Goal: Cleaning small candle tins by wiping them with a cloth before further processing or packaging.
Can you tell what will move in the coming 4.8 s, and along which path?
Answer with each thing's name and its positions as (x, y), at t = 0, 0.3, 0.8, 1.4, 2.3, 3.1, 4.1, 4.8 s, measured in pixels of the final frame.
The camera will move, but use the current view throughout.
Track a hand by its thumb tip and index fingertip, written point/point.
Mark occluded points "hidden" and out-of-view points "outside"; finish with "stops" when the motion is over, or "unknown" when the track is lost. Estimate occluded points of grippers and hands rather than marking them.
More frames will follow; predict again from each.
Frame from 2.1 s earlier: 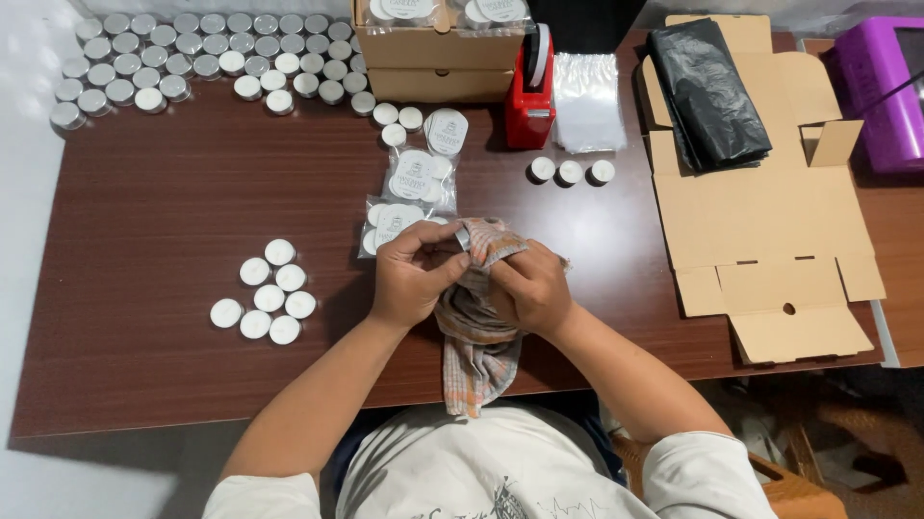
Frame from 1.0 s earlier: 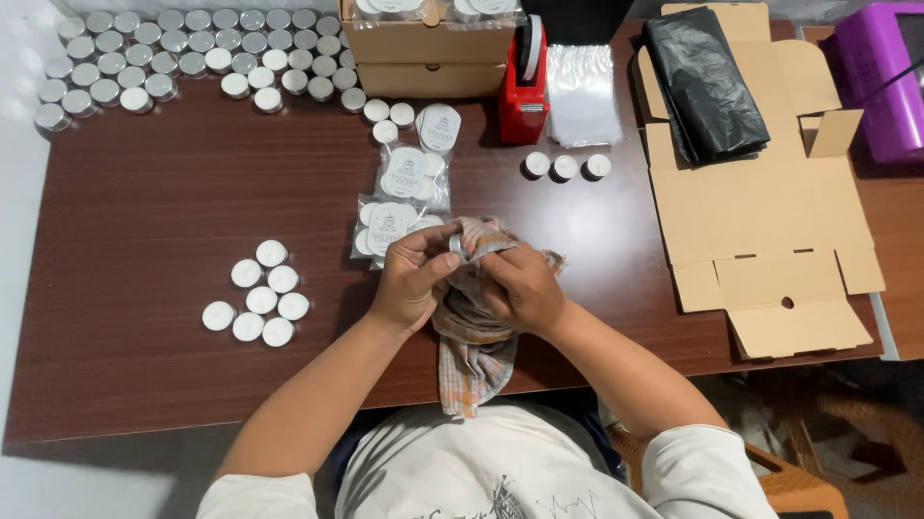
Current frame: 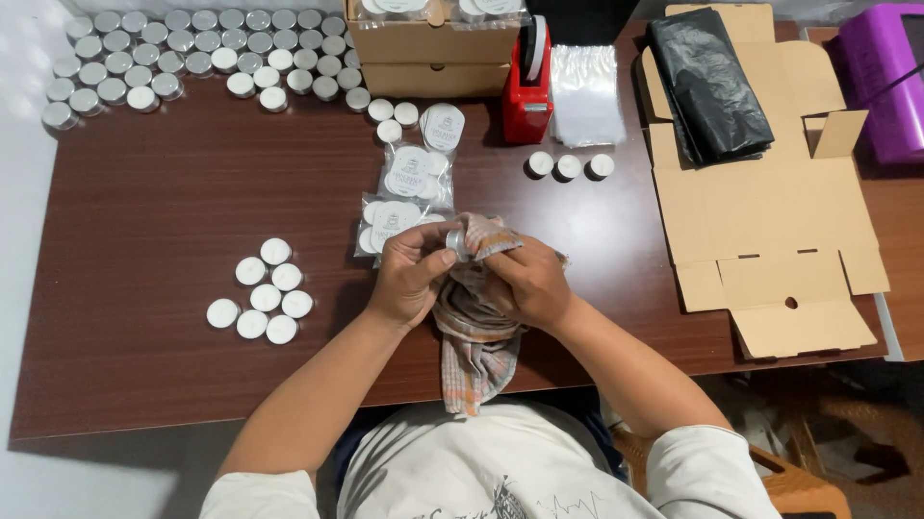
left hand: (456, 254)/(457, 226) (461, 255)/(462, 227) (459, 255)/(462, 228) (471, 257)/(471, 228) (468, 259)/(469, 234) (474, 261)/(474, 233) (453, 251)/(456, 225) (469, 260)/(470, 236)
right hand: (490, 265)/(481, 267) (489, 264)/(482, 271) (489, 263)/(478, 261) (477, 271)/(474, 268) (472, 286)/(477, 282) (475, 288)/(476, 276) (479, 288)/(481, 280) (479, 276)/(475, 262)

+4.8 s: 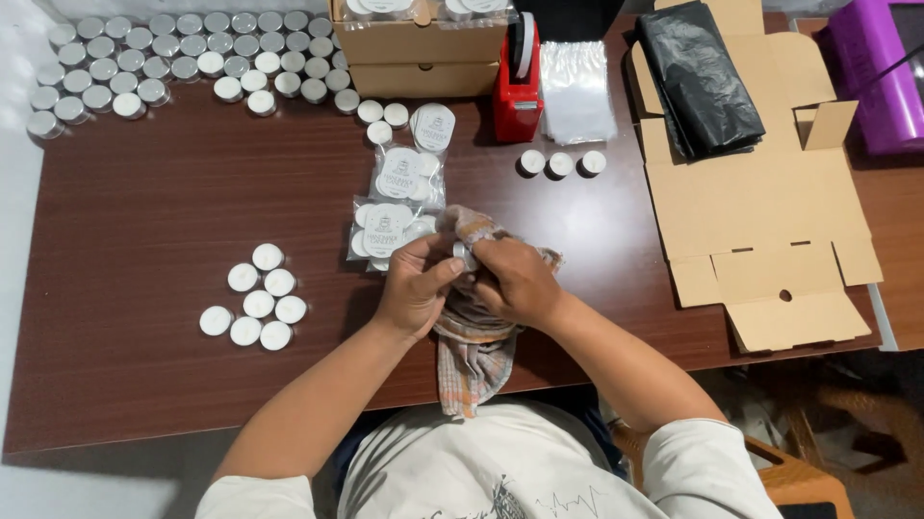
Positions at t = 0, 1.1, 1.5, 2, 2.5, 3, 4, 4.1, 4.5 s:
white tealight in metal tin: (462, 254) (428, 235) (479, 258) (510, 194) (483, 165) stops
left hand: (463, 261)/(463, 237) (429, 241)/(430, 218) (483, 265)/(479, 240) (511, 293)/(497, 254) (516, 305)/(513, 270) (492, 284)/(506, 274) (475, 265)/(473, 256) (487, 280)/(480, 254) (295, 263)/(278, 238)
right hand: (473, 277)/(469, 262) (473, 284)/(464, 285) (485, 271)/(477, 229) (509, 209)/(519, 182) (502, 196)/(501, 157) (500, 268)/(485, 238) (488, 254)/(470, 245) (491, 250)/(468, 239) (493, 235)/(491, 265)

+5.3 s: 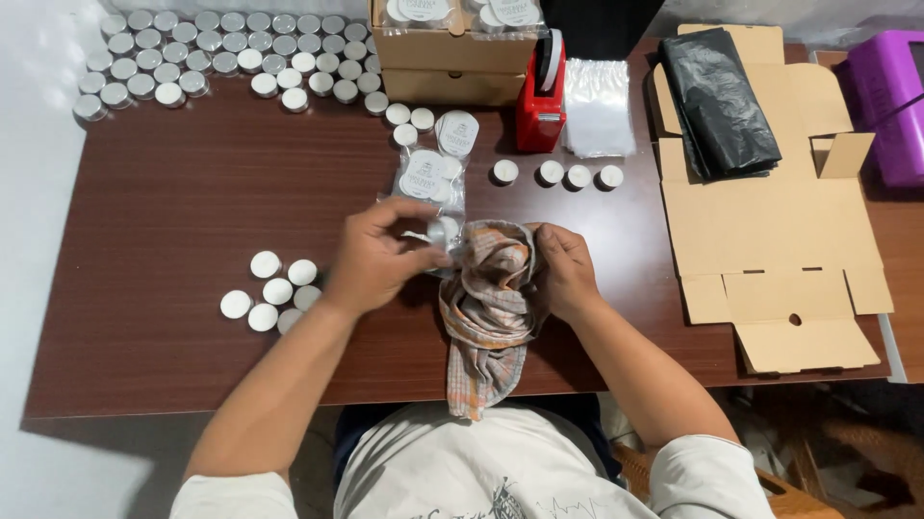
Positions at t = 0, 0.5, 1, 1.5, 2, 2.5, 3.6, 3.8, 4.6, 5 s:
white tealight in metal tin: (442, 231) (453, 233) (463, 236) (474, 239) hidden hidden hidden hidden hidden hidden
left hand: (453, 254)/(439, 208) (502, 243)/(492, 224) (500, 241)/(492, 236) (482, 230)/(484, 227) (472, 222)/(473, 236) (502, 238)/(491, 250) (483, 234)/(477, 222) (494, 258)/(495, 256) (491, 252)/(484, 241) (494, 259)/(486, 247)
right hand: (542, 223)/(512, 239) (483, 307)/(486, 237) (470, 315)/(480, 227) (473, 301)/(484, 218) (467, 324)/(475, 241) (468, 326)/(483, 236) (522, 331)/(492, 223) (507, 327)/(497, 215) (479, 321)/(486, 221) (479, 345)/(481, 240)

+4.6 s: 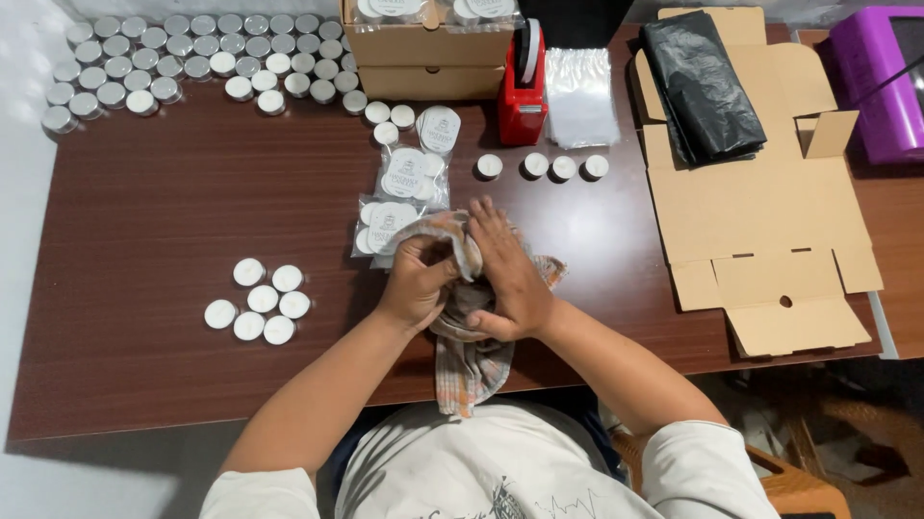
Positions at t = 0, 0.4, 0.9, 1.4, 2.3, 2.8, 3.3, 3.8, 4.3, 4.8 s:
gray and orange checkered cloth: (465, 308) (465, 309) (464, 310) (469, 313) (470, 312) (468, 314) (472, 314) (492, 295) (474, 308) (469, 310)
white tealight in metal tin: hidden hidden hidden hidden hidden hidden hidden (474, 258) (466, 251) (453, 240)
left hand: (475, 253)/(468, 242) (479, 260)/(470, 248) (484, 264)/(475, 248) (473, 258)/(462, 243) (491, 280)/(480, 250) (489, 285)/(482, 250) (488, 285)/(485, 250) (484, 278)/(482, 232) (476, 259)/(469, 232) (458, 249)/(456, 225)
right hand: (467, 324)/(468, 222) (467, 348)/(464, 241) (469, 323)/(470, 222) (495, 314)/(469, 249) (494, 339)/(464, 283) (497, 322)/(467, 268) (488, 296)/(473, 250) (567, 213)/(552, 206) (472, 286)/(470, 226) (466, 306)/(465, 243)

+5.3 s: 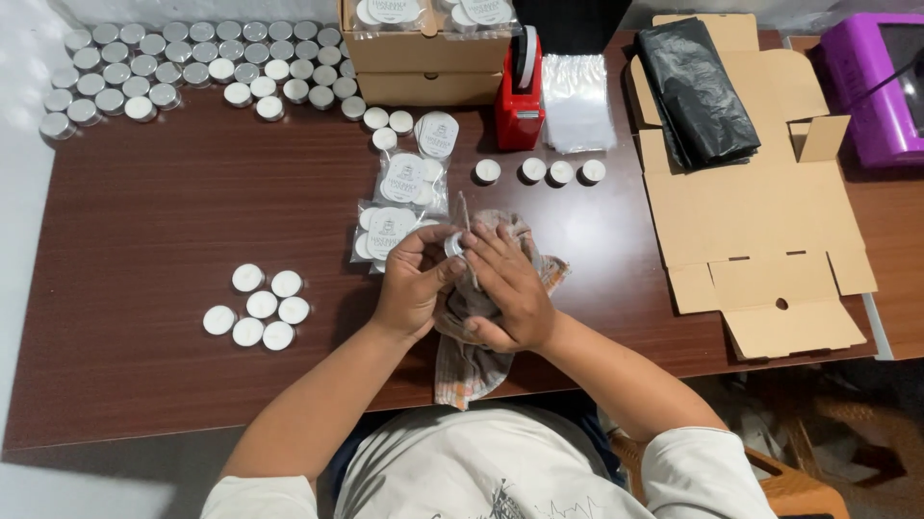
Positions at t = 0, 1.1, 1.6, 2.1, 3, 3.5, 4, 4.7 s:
gray and orange checkered cloth: (468, 310) (469, 310) (477, 316) (491, 304) (486, 309) (479, 306) stops
white tealight in metal tin: (455, 247) hidden hidden (574, 189) (623, 170) stops
white tealight in metal tin: (247, 278) (247, 278) (247, 278) (247, 278) (247, 278) (247, 278) (248, 278) (282, 228)
left hand: (465, 259)/(454, 229) (480, 263)/(470, 237) (493, 270)/(480, 247) (515, 315)/(506, 272) (496, 290)/(493, 259) (263, 261)/(227, 249) (280, 275)/(245, 258) (289, 242)/(276, 212)
right hand: (462, 323)/(462, 252) (461, 311)/(469, 229) (481, 281)/(473, 249) (563, 203)/(587, 168) (493, 258)/(484, 250) (487, 261)/(505, 274) (489, 260)/(498, 272) (488, 256)/(486, 260)

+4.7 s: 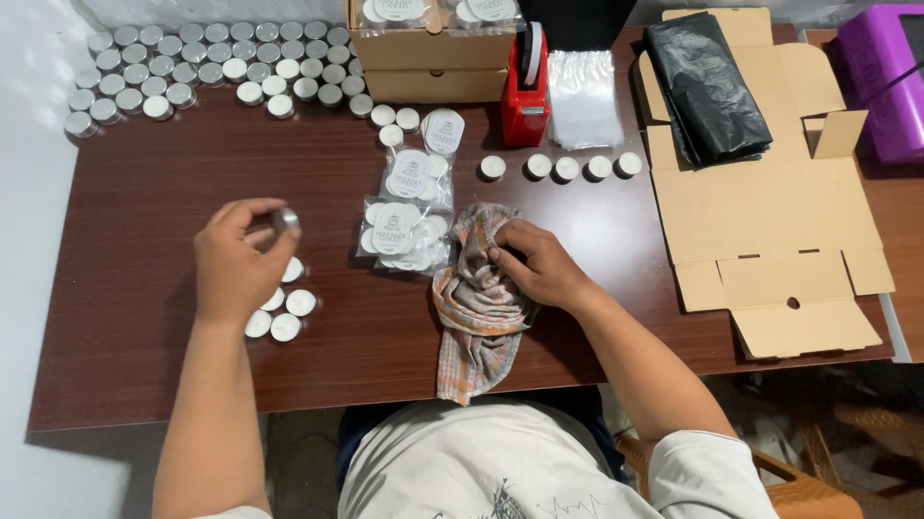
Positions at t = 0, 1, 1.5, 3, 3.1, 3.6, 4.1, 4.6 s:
white tealight in metal tin: (286, 219) hidden hidden hidden hidden hidden hidden (483, 258)
left hand: (296, 236)/(284, 206) (455, 230)/(457, 213) (481, 243)/(484, 228) (469, 241)/(479, 225) (470, 243)/(479, 229) (476, 246)/(480, 226) (482, 265)/(470, 225) (481, 264)/(474, 223)
right hand: (491, 251)/(490, 255) (458, 320)/(459, 245) (460, 326)/(466, 239) (459, 338)/(466, 249) (463, 318)/(473, 229) (466, 327)/(472, 239) (484, 312)/(465, 266) (500, 248)/(474, 233)

